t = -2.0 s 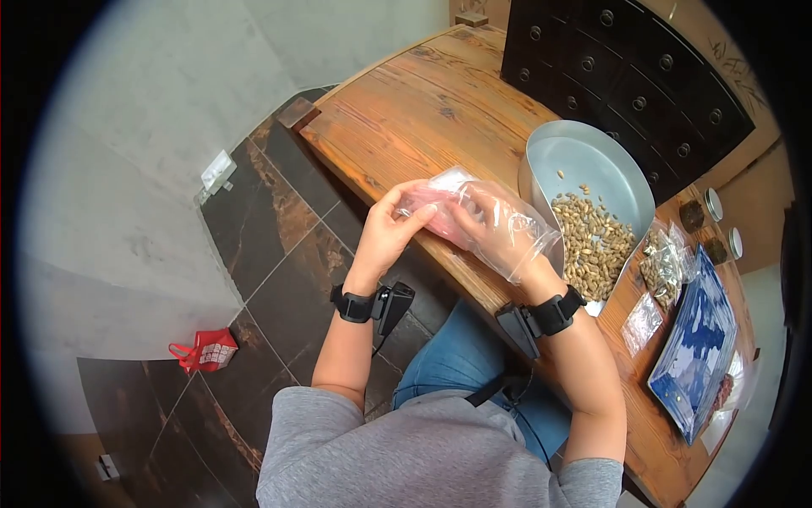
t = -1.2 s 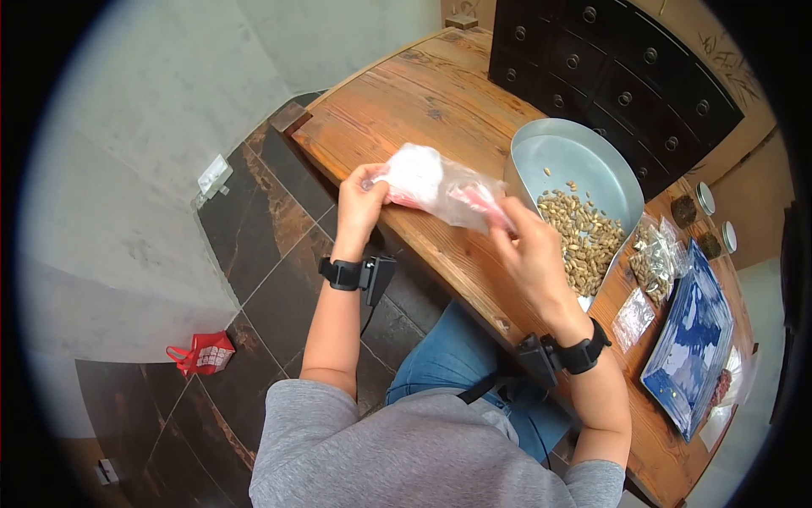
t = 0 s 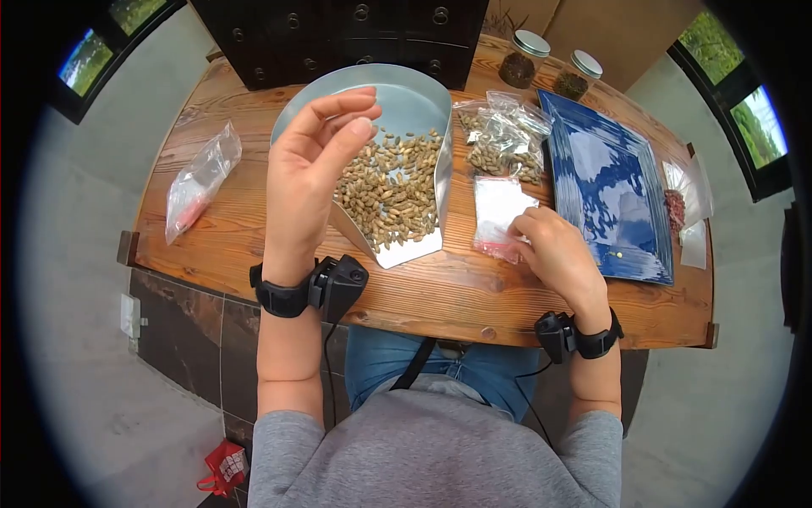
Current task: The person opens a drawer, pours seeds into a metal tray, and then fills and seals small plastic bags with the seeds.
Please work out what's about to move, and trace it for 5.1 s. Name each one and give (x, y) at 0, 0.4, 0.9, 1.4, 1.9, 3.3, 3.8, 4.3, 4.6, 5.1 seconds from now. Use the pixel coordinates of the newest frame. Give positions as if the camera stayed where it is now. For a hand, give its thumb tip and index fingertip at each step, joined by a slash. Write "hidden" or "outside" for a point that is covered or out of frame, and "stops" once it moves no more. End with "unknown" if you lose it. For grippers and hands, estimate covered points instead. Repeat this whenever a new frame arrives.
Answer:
stack of small red-striped zip bags: (501, 218) (482, 209) stops
small clear zip bag: hidden (496, 192) (413, 126) (410, 118) (420, 116) (409, 132) (413, 132) (414, 130) (425, 144) (430, 148)
left hand: (364, 122)/(369, 98) (442, 157)/(454, 123) (408, 134)/(406, 132) (407, 128)/(417, 135) (407, 125)/(425, 133) (403, 132)/(419, 144) (416, 138)/(420, 142) (407, 133)/(416, 138) (414, 137)/(425, 140) (419, 146)/(423, 151)
right hand: (521, 245)/(518, 230) (523, 198)/(524, 195) (428, 135)/(430, 138) (420, 144)/(434, 144) (428, 144)/(435, 144) (424, 137)/(430, 138) (429, 141)/(435, 143) (425, 143)/(430, 141) (434, 137)/(436, 133) (444, 136)/(452, 135)

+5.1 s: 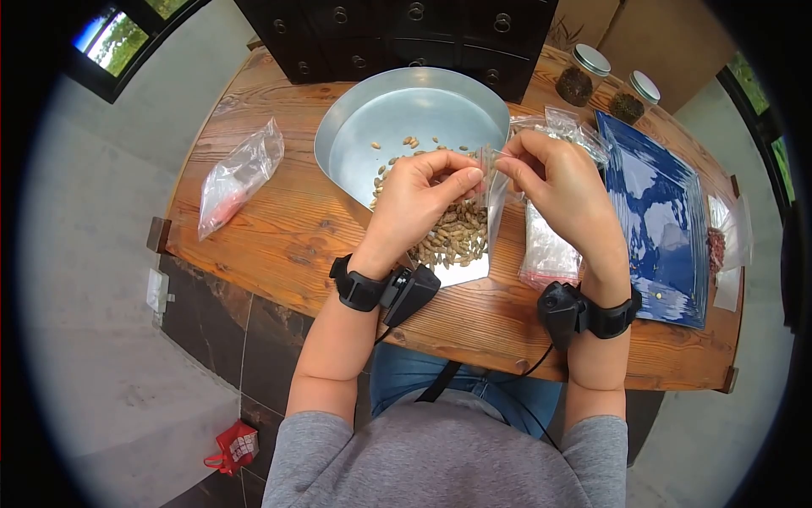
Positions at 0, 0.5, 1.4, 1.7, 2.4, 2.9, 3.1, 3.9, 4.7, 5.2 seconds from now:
small clear zip bag: (488, 175) (479, 173) (469, 166) (468, 183) (468, 180) (445, 172) (456, 183) (318, 125) (372, 131) (389, 136)
left hand: (478, 172)/(480, 176) (479, 169)/(472, 176) (455, 152)/(443, 163) (461, 173)/(449, 182) (499, 226)/(479, 124) (477, 174)/(470, 142) (495, 202)/(487, 148) (350, 107)/(344, 94) (409, 124)/(387, 100) (426, 132)/(405, 105)
right hand: (505, 164)/(512, 163) (496, 166)/(499, 157) (494, 158)/(500, 154) (474, 164)/(473, 151) (485, 152)/(492, 142) (493, 167)/(472, 157) (489, 190)/(472, 187) (469, 217)/(451, 166) (430, 195)/(428, 177) (435, 183)/(432, 173)

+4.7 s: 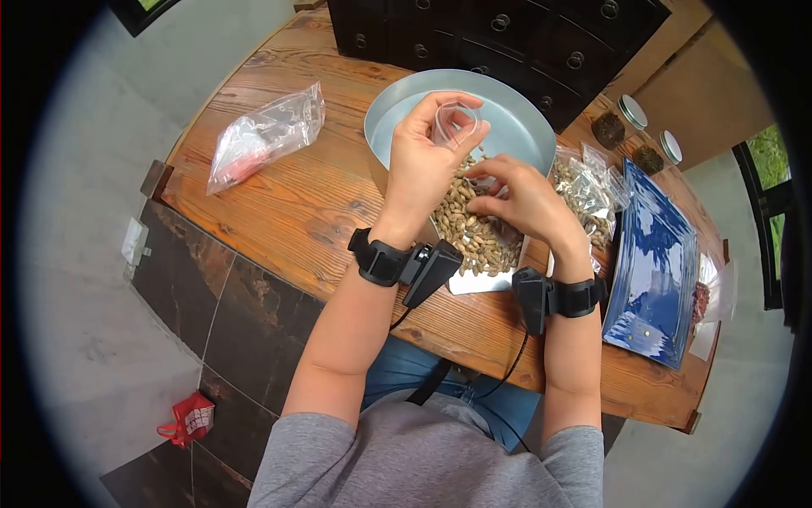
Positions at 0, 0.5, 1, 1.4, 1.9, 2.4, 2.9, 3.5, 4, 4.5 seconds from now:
small clear zip bag: (454, 126) (465, 135) (485, 167) (493, 171) (446, 124) (450, 121) (483, 162) (486, 163) (461, 142) (462, 141)
left hand: (493, 130)/(478, 101) (503, 143)/(487, 110) (509, 186)/(504, 161) (519, 197)/(518, 163) (502, 139)/(482, 101) (489, 116)/(475, 98) (511, 181)/(502, 163) (518, 190)/(514, 160) (486, 120)/(483, 108) (478, 114)/(483, 104)
right hand: (477, 201)/(477, 183) (483, 191)/(481, 180) (519, 168)/(514, 156) (515, 173)/(508, 151) (521, 148)/(518, 118) (466, 207)/(455, 186) (525, 144)/(521, 135) (508, 160)/(500, 140) (503, 201)/(495, 165) (491, 189)/(491, 180)

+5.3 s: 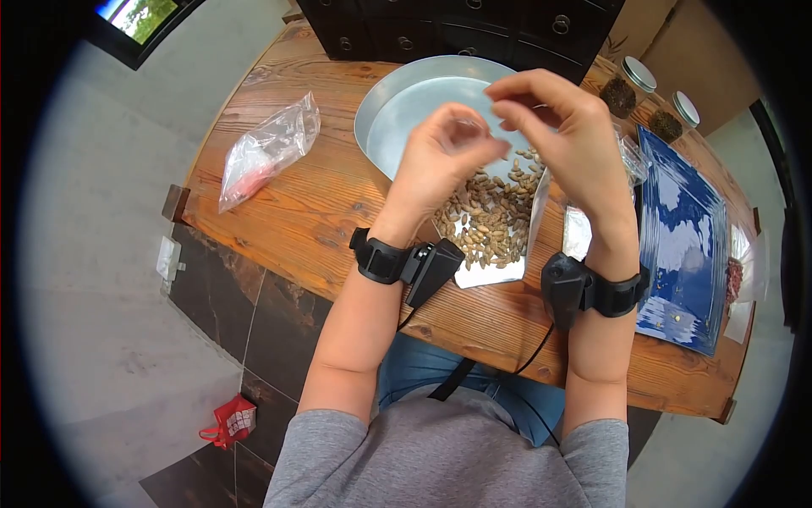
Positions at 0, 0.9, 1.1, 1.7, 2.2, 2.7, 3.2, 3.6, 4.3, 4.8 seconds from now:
small clear zip bag: (464, 135) (464, 137) (472, 148) (459, 134) (411, 116) (457, 136) (474, 152) (467, 151) (491, 109) (490, 86)
left hand: (503, 152)/(488, 123) (499, 141)/(485, 116) (503, 172)/(497, 144) (497, 148)/(485, 121) (461, 105)/(437, 90) (490, 145)/(476, 122) (509, 173)/(505, 132) (493, 164)/(495, 135) (505, 135)/(472, 90) (462, 103)/(457, 78)
right hand: (501, 117)/(494, 97) (498, 142)/(495, 134) (503, 133)/(497, 121) (503, 105)/(498, 97) (473, 209)/(454, 174) (507, 127)/(504, 115) (497, 154)/(487, 140) (488, 145)/(483, 129) (523, 104)/(524, 97) (535, 85)/(529, 81)

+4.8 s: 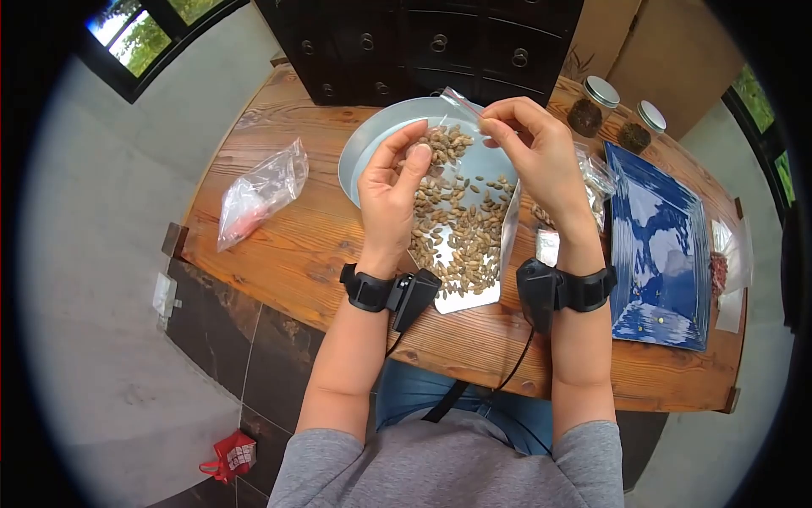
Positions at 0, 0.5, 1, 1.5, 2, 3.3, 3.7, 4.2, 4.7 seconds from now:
small clear zip bag: (450, 130) (467, 125) (463, 150) (456, 185) (462, 185) (443, 181) (443, 181) (449, 178) (468, 178)
left hand: (426, 148)/(422, 124) (463, 176)/(444, 129) (462, 163)/(459, 133) (451, 161)/(457, 159) (449, 163)/(450, 161) (438, 156)/(441, 155) (437, 156)/(440, 153) (422, 148)/(430, 146) (423, 149)/(438, 151)
right hand: (490, 123)/(485, 120) (508, 109)/(502, 111) (493, 135)/(492, 132) (473, 159)/(479, 155) (470, 163)/(475, 161) (464, 158)/(472, 158) (458, 157)/(468, 159) (466, 151)/(476, 151) (495, 147)/(500, 150)

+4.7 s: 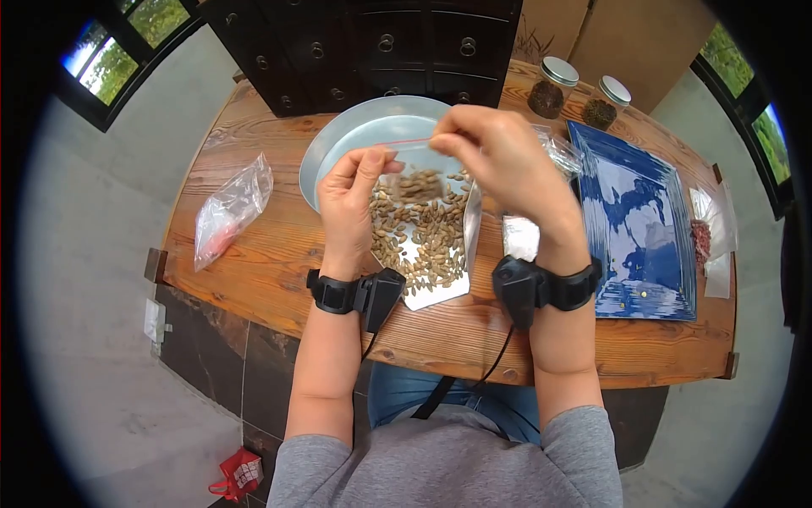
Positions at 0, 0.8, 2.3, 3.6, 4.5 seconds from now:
small clear zip bag: (414, 173) (533, 166) (524, 157) stops
small clear zip bag: hidden hidden (522, 256) (482, 206) (444, 183)
left hand: (370, 150)/(387, 150) (356, 145)/(377, 146) (315, 145)/(337, 138) (425, 192)/(435, 197) (430, 180)/(436, 181)
right hand: (439, 138)/(447, 140) (560, 145)/(557, 144) (538, 286)/(541, 267) (506, 214)/(513, 209) (452, 190)/(459, 188)

